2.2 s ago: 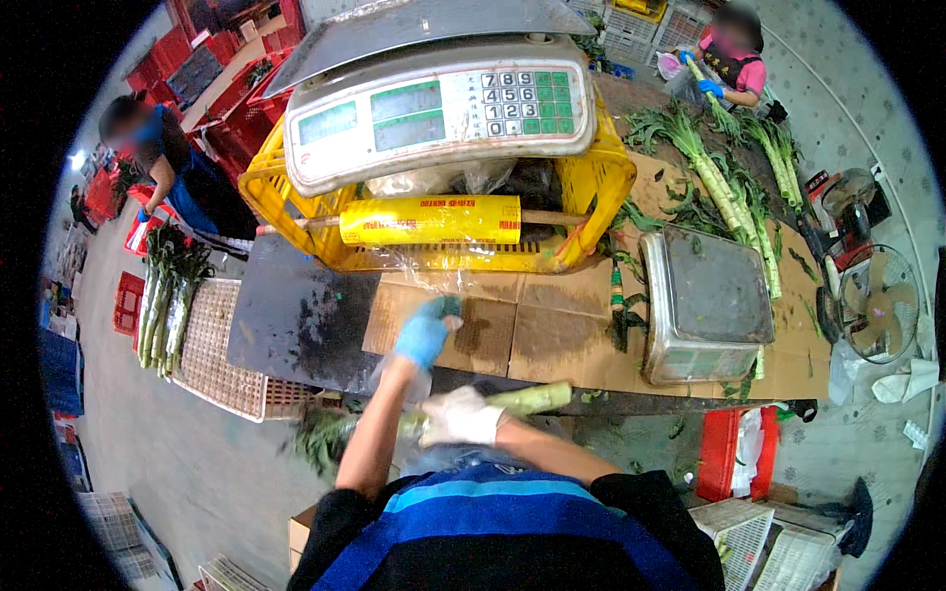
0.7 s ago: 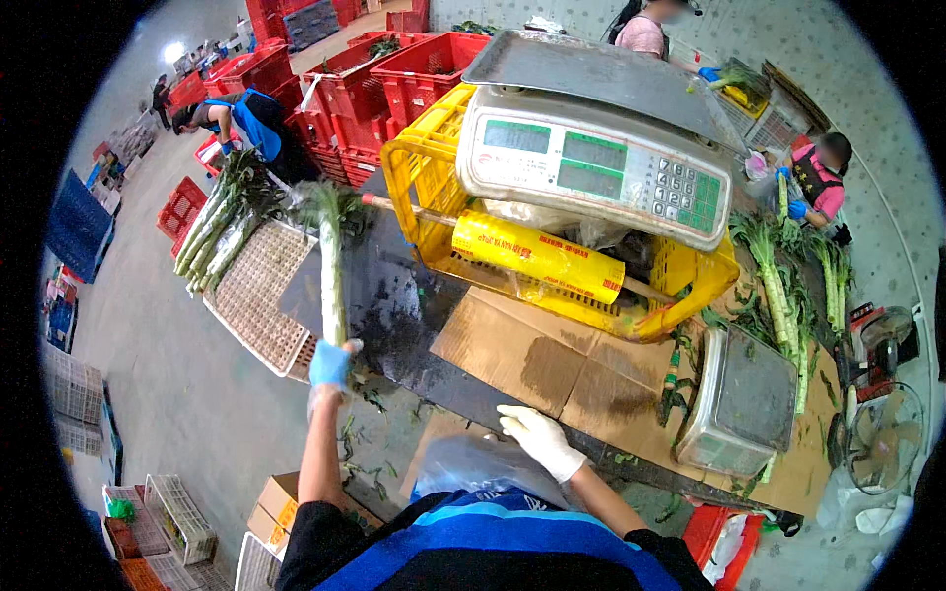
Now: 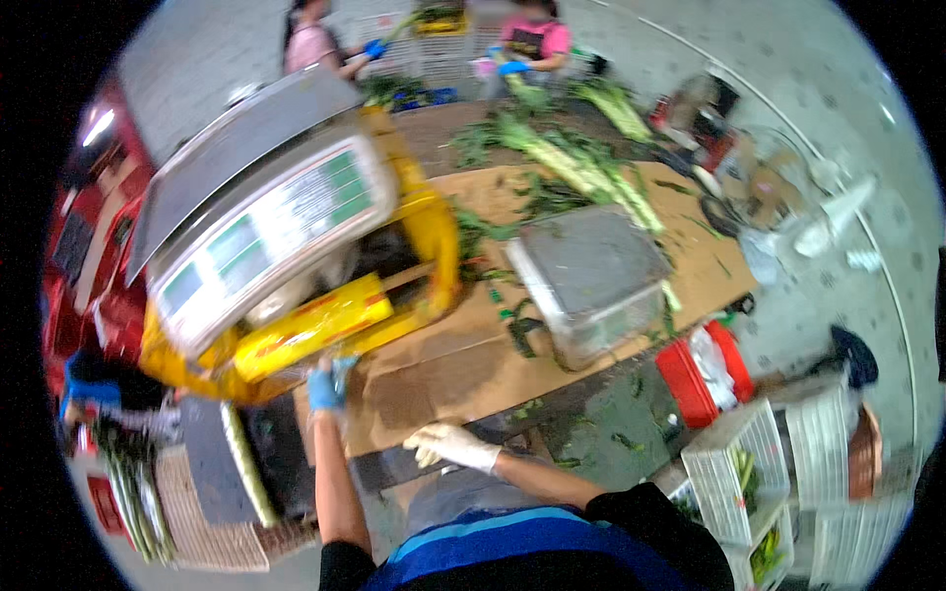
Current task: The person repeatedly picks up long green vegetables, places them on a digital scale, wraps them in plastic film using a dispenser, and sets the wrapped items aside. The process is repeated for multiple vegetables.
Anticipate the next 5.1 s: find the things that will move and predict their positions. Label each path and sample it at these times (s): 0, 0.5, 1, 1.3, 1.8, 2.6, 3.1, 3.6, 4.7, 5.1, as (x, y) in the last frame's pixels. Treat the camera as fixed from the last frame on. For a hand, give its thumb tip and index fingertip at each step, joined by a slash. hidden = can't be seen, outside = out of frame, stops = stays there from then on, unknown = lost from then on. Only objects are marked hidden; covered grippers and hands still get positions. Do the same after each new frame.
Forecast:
long thick celtuce stalk: hidden (587, 167) (587, 167) (587, 167) (595, 161) (608, 236) (603, 249) stops
clear plastic film from yellow roll: (328, 359) (346, 435) (331, 431) (327, 435) (332, 435) (333, 422) (344, 419) (356, 405) (346, 424) (372, 393)
left hand: (323, 356)/(335, 354) (354, 478)/(370, 486) (337, 462)/(343, 469) (337, 464)/(344, 474) (348, 471)/(356, 483) (365, 482)/(364, 492) (369, 481)/(367, 489) (368, 492)/(368, 501) (370, 480)/(362, 493) (402, 464)/(406, 463)
right hand: (415, 439)/(409, 448) (508, 396)/(485, 397) (683, 243)/(669, 241) (626, 211)/(620, 208) (616, 180)/(610, 194) (660, 319)/(641, 322) (675, 296)/(649, 322) (657, 319)/(649, 340) (661, 322)/(653, 342) (656, 323)/(647, 349)

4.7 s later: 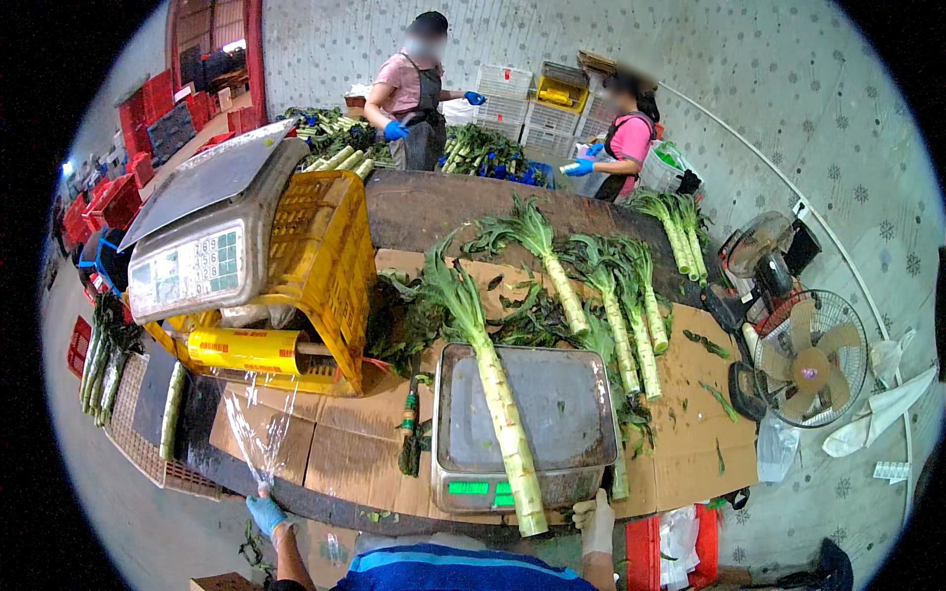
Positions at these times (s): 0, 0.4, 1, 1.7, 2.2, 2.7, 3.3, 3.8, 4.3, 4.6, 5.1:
long thick celtuce stalk: (500, 399) (500, 399) (500, 399) (500, 399) (509, 394) (540, 399) stops
left hand: (263, 486)/(256, 491) (276, 489)/(284, 491) (354, 444)/(377, 456) (332, 428)/(355, 420) (154, 451)/(220, 484) (477, 486)/(469, 485) (458, 478)/(445, 427) (474, 494)/(483, 486) (482, 496)/(487, 452) (487, 505)/(497, 468) (490, 508)/(502, 481)
right hand: (605, 490)/(582, 508) (593, 490)/(568, 514) (608, 488)/(579, 517) (544, 499)/(517, 499) (550, 505)/(530, 487) (598, 478)/(570, 490) (611, 485)/(586, 504) (615, 480)/(597, 501) (620, 482)/(597, 504) (632, 482)/(610, 502) (630, 480)/(602, 502)

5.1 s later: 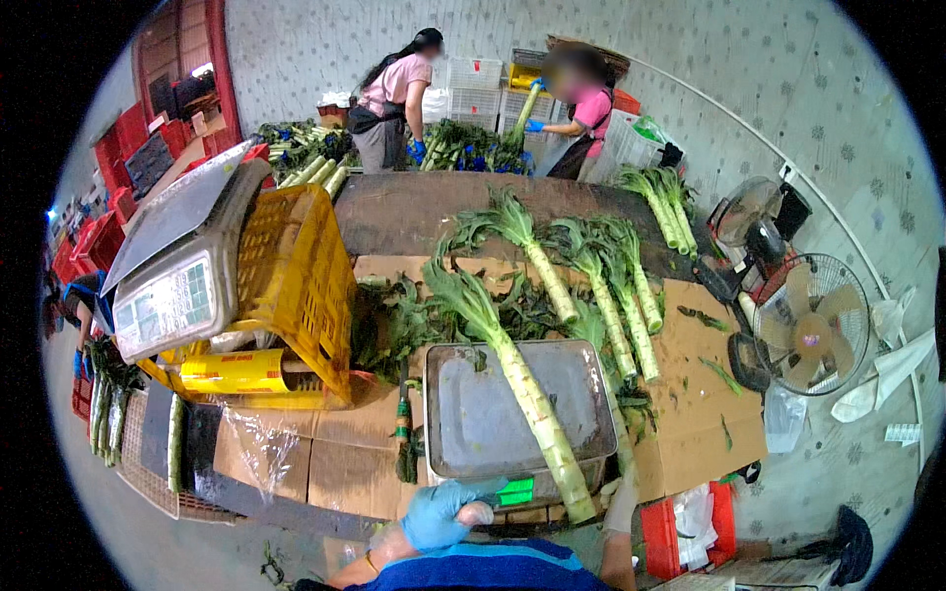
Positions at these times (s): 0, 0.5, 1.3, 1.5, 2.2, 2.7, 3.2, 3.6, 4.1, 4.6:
left hand: (488, 510)/(498, 482) (485, 514)/(497, 498) (469, 511)/(475, 493) (474, 510)/(476, 499) (497, 498)/(507, 484) (476, 492)/(482, 486) (478, 512)/(480, 506) (482, 505)/(484, 500) (448, 479)/(449, 476) (452, 463)/(449, 473)
right hand: (636, 465)/(609, 490) (634, 463)/(614, 489) (649, 457)/(614, 486) (644, 459)/(611, 484) (615, 461)/(612, 447) (579, 485)/(599, 454) (555, 498)/(586, 458) (579, 492)/(590, 454) (648, 395)/(654, 383) (653, 361)/(648, 359)

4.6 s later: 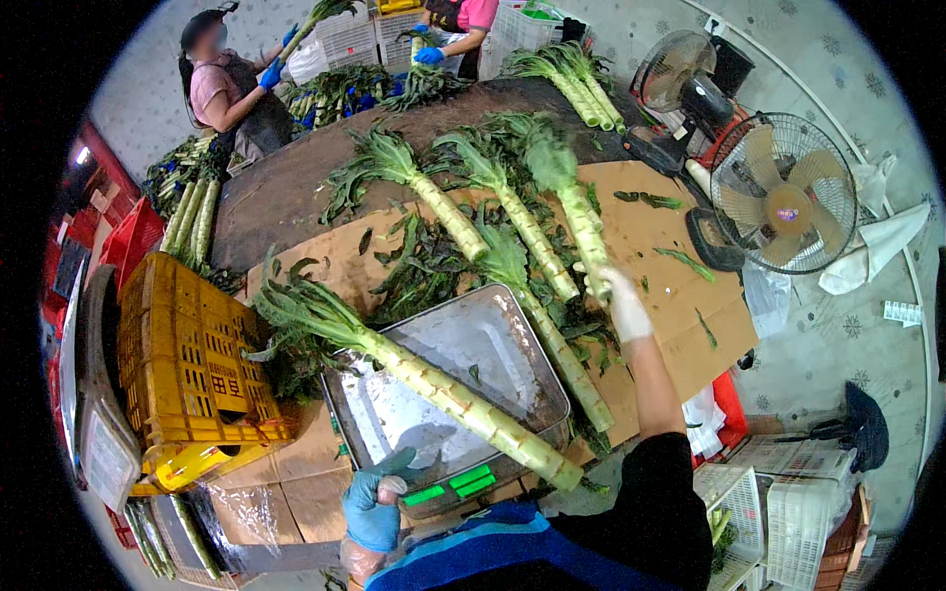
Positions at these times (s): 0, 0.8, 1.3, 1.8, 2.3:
long thick celtuce stalk: (436, 384) (436, 384) (436, 384) (439, 378) (410, 410)
leafy celtuce stalk: (584, 229) (488, 369) (488, 390) (494, 381) (494, 381)
left hand: (392, 480)/(394, 490) (410, 536)/(412, 537) (338, 554)/(346, 552) (365, 552)/(369, 555) (376, 545)/(382, 547)
right hand: (594, 275)/(589, 270) (557, 420)/(563, 377) (562, 458)/(575, 427) (523, 468)/(551, 431) (519, 525)/(501, 501)

